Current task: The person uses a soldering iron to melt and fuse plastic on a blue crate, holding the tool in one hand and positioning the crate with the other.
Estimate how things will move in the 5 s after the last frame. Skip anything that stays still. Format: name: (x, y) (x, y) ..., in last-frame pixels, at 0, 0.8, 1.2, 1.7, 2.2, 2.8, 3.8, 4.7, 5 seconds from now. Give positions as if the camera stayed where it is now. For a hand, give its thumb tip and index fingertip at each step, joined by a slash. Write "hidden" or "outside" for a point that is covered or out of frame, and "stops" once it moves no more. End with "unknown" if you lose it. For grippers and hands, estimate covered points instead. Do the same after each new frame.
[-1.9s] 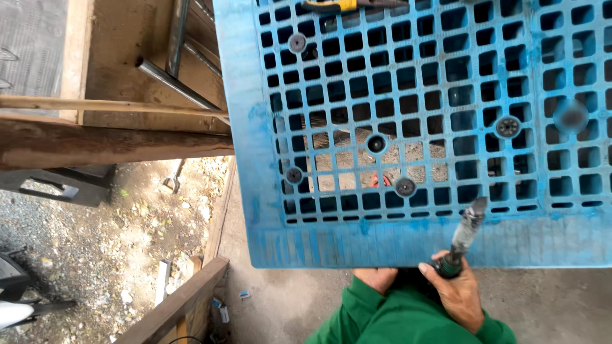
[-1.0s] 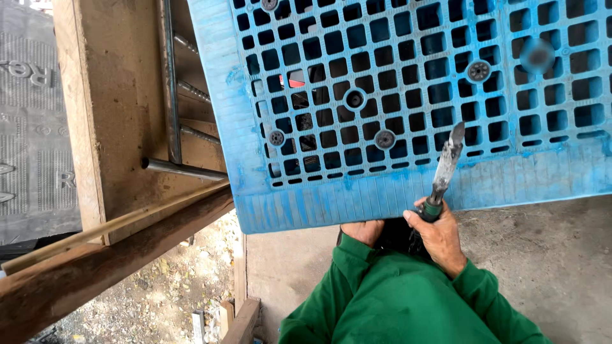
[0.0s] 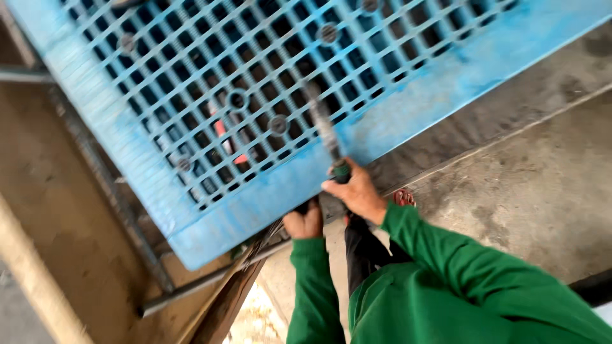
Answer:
soldering iron with green handle: (327, 137) outside outside outside outside outside outside outside outside
blue plastic pallet crate: (277, 86) outside stops
grey wadded rag swab: hidden outside outside outside (476, 4) outside outside outside outside
left hand: (286, 193)/(288, 182) outside outside outside outside outside outside outside outside
right hand: (322, 182)/(330, 172) outside outside outside outside outside outside outside outside

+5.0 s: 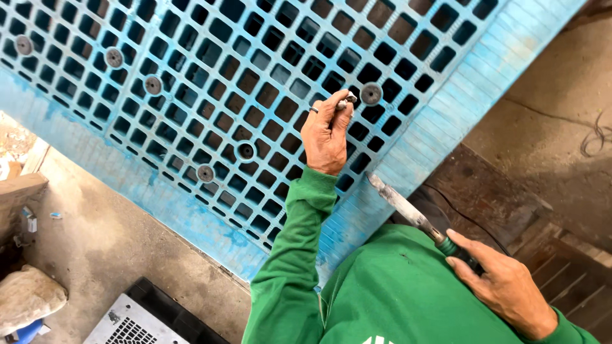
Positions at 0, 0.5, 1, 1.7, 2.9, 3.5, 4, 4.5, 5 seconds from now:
soldering iron with green handle: (417, 218) (433, 127) (441, 63) (459, 120) (406, 204) (399, 205) stops
clear plastic water tub: outside outside outside (314, 7) (290, 54) stops
grey wadded rag swab: (345, 101) outside outside (335, 5) (307, 47) stops
left hand: (349, 108)/(347, 92) outside outside (367, 46)/(366, 44) (338, 145)/(338, 133) (338, 144)/(336, 135) (337, 147)/(334, 137) stops
right hand: (451, 265)/(452, 231) (459, 177)/(453, 143) (471, 99)/(458, 73) (473, 160)/(469, 136) (437, 252)/(438, 218) (424, 254)/(426, 213) (428, 251)/(427, 210) (425, 248)/(425, 207) (427, 245)/(427, 211)

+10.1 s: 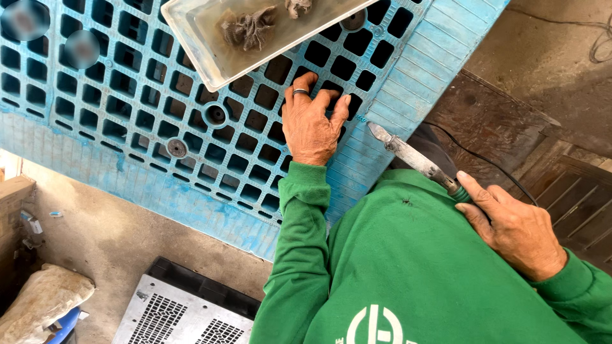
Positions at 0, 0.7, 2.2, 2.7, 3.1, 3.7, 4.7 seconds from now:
soldering iron with green handle: (426, 166) (426, 167) (428, 170) (431, 172) (428, 173) (427, 173) (438, 176)
right hand: (459, 213)/(460, 172) (459, 211)/(459, 170) (461, 215)/(461, 175) (463, 221)/(467, 185) (459, 220)/(462, 184) (457, 220)/(459, 180) (466, 221)/(472, 187)

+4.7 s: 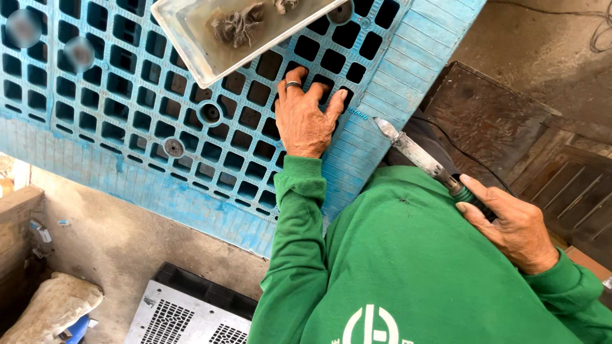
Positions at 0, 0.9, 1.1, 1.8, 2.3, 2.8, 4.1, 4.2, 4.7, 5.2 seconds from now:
soldering iron with green handle: (429, 165) (434, 160) (438, 160) (388, 88) (322, 154) (383, 153) (406, 134) (405, 131) (405, 126) (407, 132)
left hand: (347, 95)/(327, 93) (348, 94)/(330, 93) (348, 94)/(328, 93) (423, 153)/(413, 127) (383, 157)/(357, 153) (421, 181)/(413, 179) (439, 163)/(451, 170) (440, 161)/(452, 169) (439, 155)/(449, 163) (443, 163)/(457, 170)
right hand: (459, 209)/(463, 174) (472, 205)/(470, 162) (476, 201)/(473, 157) (461, 110)/(436, 64) (428, 170)/(363, 147) (380, 59)/(363, 59) (365, 48)/(354, 50) (363, 47)/(354, 49) (369, 50)/(356, 58) (364, 50)/(350, 58)

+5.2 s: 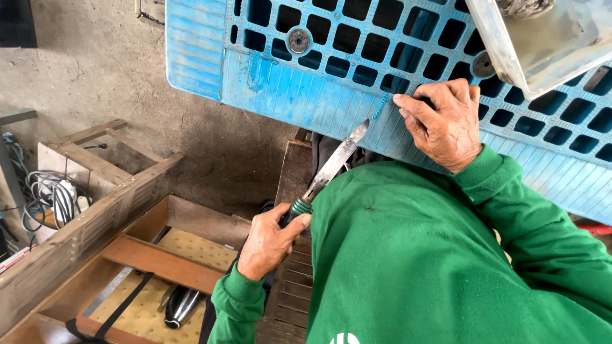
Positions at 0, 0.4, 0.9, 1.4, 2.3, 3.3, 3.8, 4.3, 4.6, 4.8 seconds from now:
left hand: (308, 218)/(302, 224) (311, 218)/(306, 221) (306, 213)/(302, 211) (310, 211)/(308, 215) (309, 217)/(306, 220) (307, 215)/(301, 224) (310, 212)/(300, 222) (310, 218)/(309, 227) (313, 221)/(314, 223) (316, 221)/(317, 219)
right hand: (403, 113)/(397, 101) (400, 113)/(395, 101) (403, 114)/(396, 102) (406, 111)/(398, 100) (403, 110)/(396, 99) (410, 111)/(405, 100) (410, 111)/(405, 99) (412, 103)/(405, 96) stops

